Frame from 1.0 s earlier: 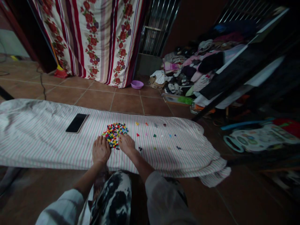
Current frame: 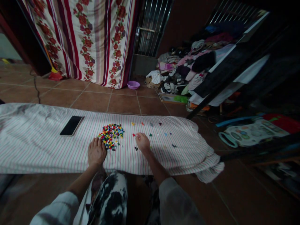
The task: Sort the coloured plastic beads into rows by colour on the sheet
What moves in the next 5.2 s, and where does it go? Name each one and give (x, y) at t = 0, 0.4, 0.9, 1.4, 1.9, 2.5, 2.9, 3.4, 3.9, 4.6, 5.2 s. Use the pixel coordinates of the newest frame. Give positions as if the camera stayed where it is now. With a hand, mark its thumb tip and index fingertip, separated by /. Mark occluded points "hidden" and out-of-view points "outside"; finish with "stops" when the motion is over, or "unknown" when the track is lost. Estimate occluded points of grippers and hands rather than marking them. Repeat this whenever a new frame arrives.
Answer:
pink bead: (136, 135) (143, 134) stops
yellow bead: hidden hidden hidden hidden hidden hidden hidden hidden (114, 137) (133, 125) (134, 124)
right hand: (138, 137)/(136, 135) (146, 136)/(143, 134) (143, 135)/(142, 132) (142, 134)/(140, 132) (143, 135)/(141, 132) (126, 138)/(124, 138) (120, 142)/(118, 141) (118, 141)/(117, 141) (116, 141)/(115, 140) (135, 127)/(133, 125) (137, 126)/(134, 124)

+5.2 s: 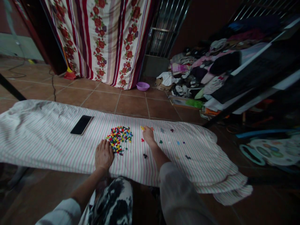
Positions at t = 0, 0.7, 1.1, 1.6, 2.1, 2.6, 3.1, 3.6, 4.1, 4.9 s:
dark brown bead: hidden hidden hidden hidden hidden hidden hidden hidden (129, 141) (174, 131)
right hand: (146, 131)/(142, 128) (139, 134)/(135, 132) (125, 139)/(120, 138) (121, 142)/(114, 140) (118, 147)/(116, 147) (118, 144)/(118, 145) (118, 144)/(117, 144) (116, 145)/(115, 145) (128, 142)/(126, 141) (176, 135)/(172, 132)

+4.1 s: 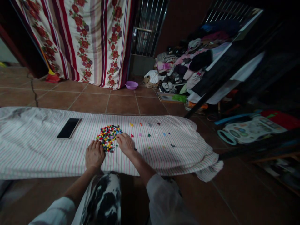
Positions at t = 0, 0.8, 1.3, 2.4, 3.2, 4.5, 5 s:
dark brown bead: (117, 136) (160, 124) (160, 124) (156, 126) stops
left hand: (102, 148)/(101, 143) (102, 148)/(101, 143) (102, 148)/(101, 143) (96, 147)/(99, 143) (101, 156)/(103, 149) (99, 153)/(101, 147) (99, 153)/(101, 147)
right hand: (117, 138)/(116, 138) (162, 127)/(159, 125) (162, 127)/(159, 124) (114, 152)/(109, 149) (112, 147)/(108, 146) (108, 147)/(107, 146) (109, 145)/(108, 143)

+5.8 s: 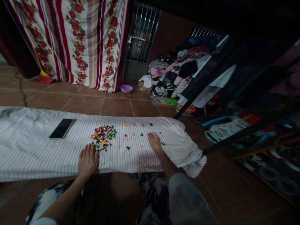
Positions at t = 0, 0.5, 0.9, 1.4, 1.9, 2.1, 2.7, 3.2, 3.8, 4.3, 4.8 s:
dark blue bead: (149, 134) (161, 133) stops
white bead: hidden hidden hidden hidden hidden hidden hidden (108, 146) (109, 144) (146, 134) (149, 134)
right hand: (150, 136)/(147, 134) (164, 135)/(160, 134) (162, 135)/(159, 133) (162, 135)/(158, 134) (162, 133)/(159, 131) (153, 131)/(150, 129) (109, 148)/(107, 147) (109, 146)/(108, 147) (111, 146)/(110, 146) (147, 137)/(145, 134) (151, 136)/(149, 133)

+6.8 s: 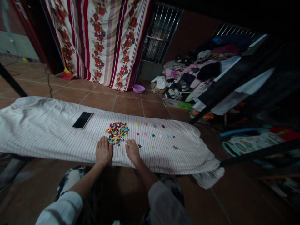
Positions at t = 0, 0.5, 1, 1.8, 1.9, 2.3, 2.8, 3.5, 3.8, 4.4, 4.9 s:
white bead: (126, 142) (131, 143) (162, 138) (162, 136) (162, 136) (161, 136) (161, 136) hidden hidden hidden hidden
right hand: (127, 144)/(125, 143) (132, 145)/(129, 143) (163, 141)/(161, 139) (165, 138)/(162, 137) unknown

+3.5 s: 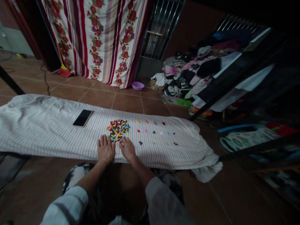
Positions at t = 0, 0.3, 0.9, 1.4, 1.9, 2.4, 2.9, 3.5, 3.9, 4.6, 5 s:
lime green bead: hidden hidden hidden hidden (115, 127) (117, 127) (124, 135) (156, 144) (154, 144) stops
left hand: (114, 144)/(109, 136) (114, 144)/(109, 137) (113, 145)/(109, 138) (114, 144)/(110, 136) (115, 144)/(110, 136) (115, 144)/(110, 136) (115, 144)/(110, 136) (115, 145)/(110, 137) (115, 145)/(109, 137) (109, 146)/(107, 141) (108, 146)/(102, 139)
right hand: (121, 143)/(120, 143) (122, 144)/(120, 142) (124, 142)/(122, 141) (117, 132)/(115, 132) (116, 129)/(115, 130) (116, 129)/(115, 128) (125, 137)/(123, 134) (159, 146)/(155, 143) (155, 145)/(153, 141) (152, 146)/(150, 143) (153, 146)/(150, 143)

